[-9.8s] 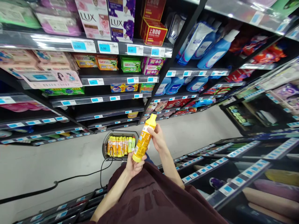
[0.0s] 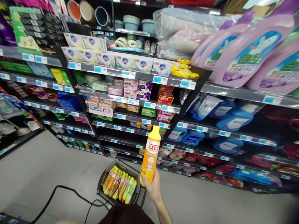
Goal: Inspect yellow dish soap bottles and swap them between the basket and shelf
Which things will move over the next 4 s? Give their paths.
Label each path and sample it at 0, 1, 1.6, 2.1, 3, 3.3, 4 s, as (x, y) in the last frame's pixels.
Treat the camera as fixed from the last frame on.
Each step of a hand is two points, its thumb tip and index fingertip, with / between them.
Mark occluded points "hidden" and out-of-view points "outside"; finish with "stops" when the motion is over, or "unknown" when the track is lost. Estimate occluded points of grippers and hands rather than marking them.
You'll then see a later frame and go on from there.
yellow dish soap bottle: (150, 156) (143, 146) (152, 159) (161, 164) (169, 166) (171, 170) (168, 171)
right hand: (142, 173)/(144, 166) (129, 159)/(134, 155) (156, 171)/(147, 163) (166, 177)/(157, 168) (174, 180)/(165, 172) (173, 182)/(167, 176) (167, 189)/(166, 180)

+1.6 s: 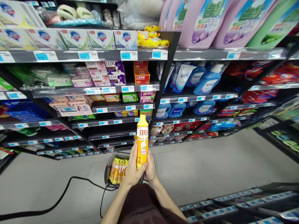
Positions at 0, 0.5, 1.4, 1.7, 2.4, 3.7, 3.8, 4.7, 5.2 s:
yellow dish soap bottle: (143, 142) (152, 143) (160, 142) (162, 145) (160, 146) (160, 148) (160, 148) (159, 144) (159, 144)
left hand: (145, 161)/(137, 143) (154, 162)/(151, 148) (162, 164)/(154, 147) (163, 166)/(157, 150) (163, 168)/(161, 162) (162, 170)/(161, 157) (162, 170)/(161, 157) (161, 165)/(159, 151) (160, 165)/(153, 148)
right hand: (149, 151)/(140, 147) (159, 152)/(150, 148) (166, 152)/(158, 149) (166, 154)/(160, 151) (162, 162)/(159, 155) (163, 156)/(159, 153) (163, 156)/(159, 153) (163, 150)/(157, 148) unknown

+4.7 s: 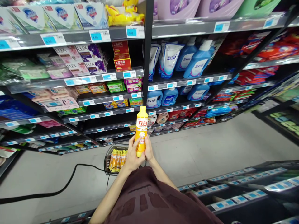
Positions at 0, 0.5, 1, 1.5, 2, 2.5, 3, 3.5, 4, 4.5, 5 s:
yellow dish soap bottle: (142, 131) (141, 131) (144, 130) (142, 136) (149, 137) (151, 141) (149, 139) (149, 140) (149, 140) (148, 140) (147, 143)
left hand: (143, 151)/(140, 137) (143, 151)/(135, 135) (144, 152)/(140, 137) (139, 154)/(141, 142) (151, 157)/(144, 144) (155, 163)/(150, 153) (151, 159)/(145, 146) (151, 159)/(144, 147) (150, 159)/(144, 147) (149, 157)/(144, 147) (144, 153)/(144, 147)

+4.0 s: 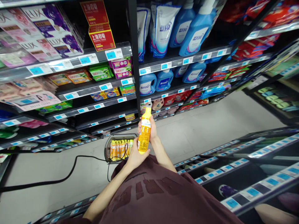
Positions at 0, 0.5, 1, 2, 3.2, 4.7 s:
yellow dish soap bottle: (145, 131) (144, 131) (143, 134) (142, 137) (141, 136) (127, 138)
left hand: (148, 150)/(140, 138) (147, 148)/(140, 138) (141, 144)/(140, 138) (142, 145)/(143, 141) (141, 145)/(142, 141) (122, 146)/(125, 146)
right hand: (152, 115)/(141, 119) (151, 115)/(141, 119) (149, 116)/(139, 121) (145, 121)/(138, 126) (144, 121)/(138, 128) (128, 145)/(129, 133)

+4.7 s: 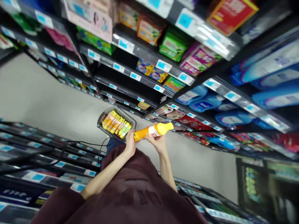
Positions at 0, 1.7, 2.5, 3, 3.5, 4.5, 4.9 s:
yellow dish soap bottle: (152, 132) hidden (139, 83) (139, 83) hidden hidden hidden
yellow dish soap bottle: hidden (110, 118) (110, 118) (111, 119) (112, 114) (127, 72) (147, 66)

